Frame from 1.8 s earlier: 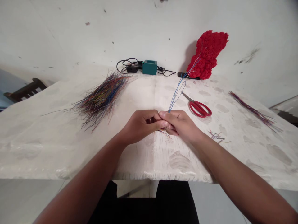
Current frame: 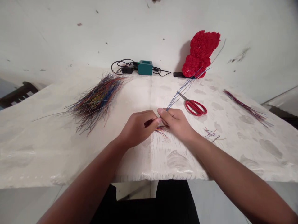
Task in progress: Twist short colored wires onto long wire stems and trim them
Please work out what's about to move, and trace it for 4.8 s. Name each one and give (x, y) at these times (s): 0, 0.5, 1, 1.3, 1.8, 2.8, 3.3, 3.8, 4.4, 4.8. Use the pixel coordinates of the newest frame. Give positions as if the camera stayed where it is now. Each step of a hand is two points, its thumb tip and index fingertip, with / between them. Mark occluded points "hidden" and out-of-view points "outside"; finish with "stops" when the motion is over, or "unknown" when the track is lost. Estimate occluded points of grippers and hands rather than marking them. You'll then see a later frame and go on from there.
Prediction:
left hand: (157, 120)/(151, 128) (158, 123)/(159, 124) (159, 120)/(155, 126) (158, 120)/(153, 127) (158, 124)/(158, 125) (159, 122)/(161, 124) (159, 122)/(158, 123) stops
right hand: (159, 109)/(170, 122) (159, 108)/(170, 123) (158, 110)/(165, 124) (158, 111)/(165, 125) (159, 109)/(166, 124) (159, 109)/(169, 123) stops

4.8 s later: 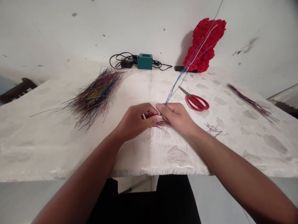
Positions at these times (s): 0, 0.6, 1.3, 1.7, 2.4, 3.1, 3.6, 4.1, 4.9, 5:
bunch of long blue and white wires: (174, 88) (171, 90) (166, 93) (155, 98) (154, 99) (153, 100) (152, 100) (153, 101) (149, 106) (149, 107)
left hand: (159, 117)/(157, 119) (158, 118)/(156, 124) (150, 106)/(151, 116) (152, 106)/(151, 112) (147, 103)/(143, 113) (151, 106)/(148, 109) (146, 103)/(145, 109) (150, 103)/(149, 104) (144, 102)/(147, 100) (146, 102)/(147, 99)
right hand: (158, 104)/(169, 118) (156, 106)/(163, 121) (152, 111)/(167, 126) (147, 126)/(166, 129) (148, 124)/(165, 129) (151, 121)/(164, 128) stops

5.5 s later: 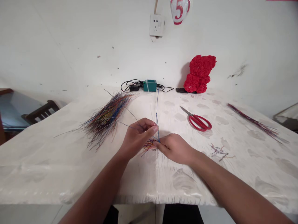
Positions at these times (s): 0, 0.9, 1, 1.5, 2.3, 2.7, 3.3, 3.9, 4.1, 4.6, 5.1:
bunch of long blue and white wires: (156, 124) (151, 130) (153, 131) (145, 126) (147, 124) (148, 124) (162, 117) (170, 113) (170, 113) (174, 115) (170, 125)
left hand: (158, 127)/(155, 129) (156, 126)/(158, 123) (157, 127)/(158, 129) (154, 127)/(157, 125) (154, 126)/(152, 132) (157, 128)/(155, 135) (157, 128)/(155, 120) (163, 136)/(161, 142) (162, 137)/(158, 144) (162, 140)/(156, 147) (154, 154)/(148, 163)
right hand: (155, 143)/(165, 153) (155, 141)/(167, 151) (155, 142)/(167, 151) (155, 142)/(166, 152) (156, 142)/(165, 152) (156, 141)/(164, 151) (158, 133)/(170, 144) (161, 127)/(171, 140) (161, 127)/(171, 141) (164, 123)/(175, 135) (165, 122)/(176, 134)

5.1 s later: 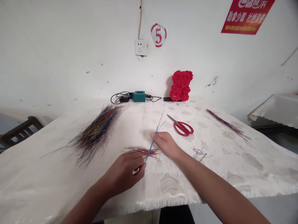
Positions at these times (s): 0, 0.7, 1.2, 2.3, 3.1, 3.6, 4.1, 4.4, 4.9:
bunch of long blue and white wires: (155, 135) (150, 148) (150, 142) (153, 134) (154, 137) stops
left hand: (142, 163)/(136, 173) (129, 172)/(123, 183) (135, 153)/(135, 139) (147, 138)/(147, 141) (149, 139)/(150, 140) (150, 140)/(152, 141) stops
right hand: (151, 133)/(161, 143) (148, 141)/(159, 152) (150, 135)/(160, 149) (153, 130)/(157, 143) (154, 133)/(156, 143) (154, 135)/(157, 145) stops

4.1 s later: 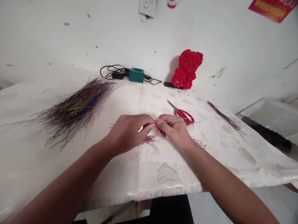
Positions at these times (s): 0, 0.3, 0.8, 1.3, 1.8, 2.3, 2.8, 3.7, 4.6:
bunch of long blue and white wires: (156, 123) (156, 122) (156, 123) (151, 114) (152, 115) (147, 110) (141, 104) (139, 103) (141, 104)
red-handled scissors: (181, 114) (181, 114) (181, 114) (181, 114) (179, 113) (191, 100) (196, 101) (206, 104) (188, 109)
left hand: (151, 124)/(152, 127) (150, 124)/(152, 128) (151, 123)/(152, 127) (145, 116)/(146, 120) (143, 116)/(147, 119) (137, 112)/(141, 115) (135, 108)/(137, 110) (134, 106)/(136, 108) (135, 107)/(136, 111)
right hand: (155, 121)/(158, 131) (155, 121)/(158, 128) (157, 120)/(159, 129) (163, 120)/(158, 120) (186, 116)/(185, 116) (191, 107)/(191, 103) (183, 105)/(177, 101) (197, 99)/(190, 114) (177, 107)/(174, 111)

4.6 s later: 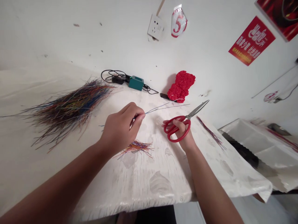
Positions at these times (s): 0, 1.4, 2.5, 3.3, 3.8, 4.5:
red-handled scissors: (183, 122) (188, 114) (192, 125) (187, 126) (176, 128) (180, 125)
right hand: (174, 120)/(171, 123) (197, 114)/(191, 118) (181, 124)/(172, 117) (179, 122)/(173, 133) (169, 123)/(165, 136) (175, 118)/(170, 127)

